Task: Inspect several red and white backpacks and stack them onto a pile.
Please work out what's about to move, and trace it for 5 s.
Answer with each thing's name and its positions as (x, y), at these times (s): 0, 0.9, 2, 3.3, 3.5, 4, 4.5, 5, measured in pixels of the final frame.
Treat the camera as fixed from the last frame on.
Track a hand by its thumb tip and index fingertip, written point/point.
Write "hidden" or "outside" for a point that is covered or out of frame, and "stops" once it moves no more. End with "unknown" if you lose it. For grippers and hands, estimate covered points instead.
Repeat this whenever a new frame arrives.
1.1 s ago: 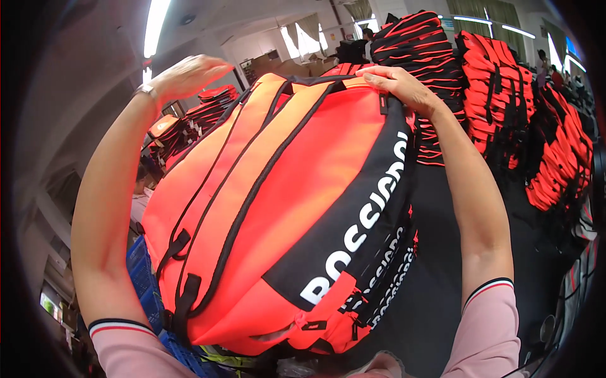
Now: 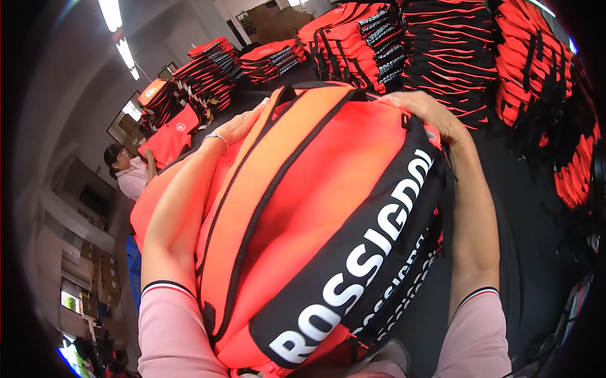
red and black Rossignol backpack: (289, 213) (277, 206) (271, 206) (181, 169) stops
left hand: (264, 104)/(266, 108) (210, 83)/(228, 75) (306, 178)/(303, 115) (160, 260)/(157, 241) (167, 270)/(156, 255) (221, 308)/(232, 301) (233, 304)/(246, 303) (264, 353)/(270, 353)
right hand: (394, 104)/(380, 102) (398, 78)/(385, 75) (386, 83)/(382, 84) (500, 286)/(497, 274) (499, 312)/(498, 302) (416, 341)/(412, 336) (389, 340)/(389, 337) (372, 344)/(370, 341)

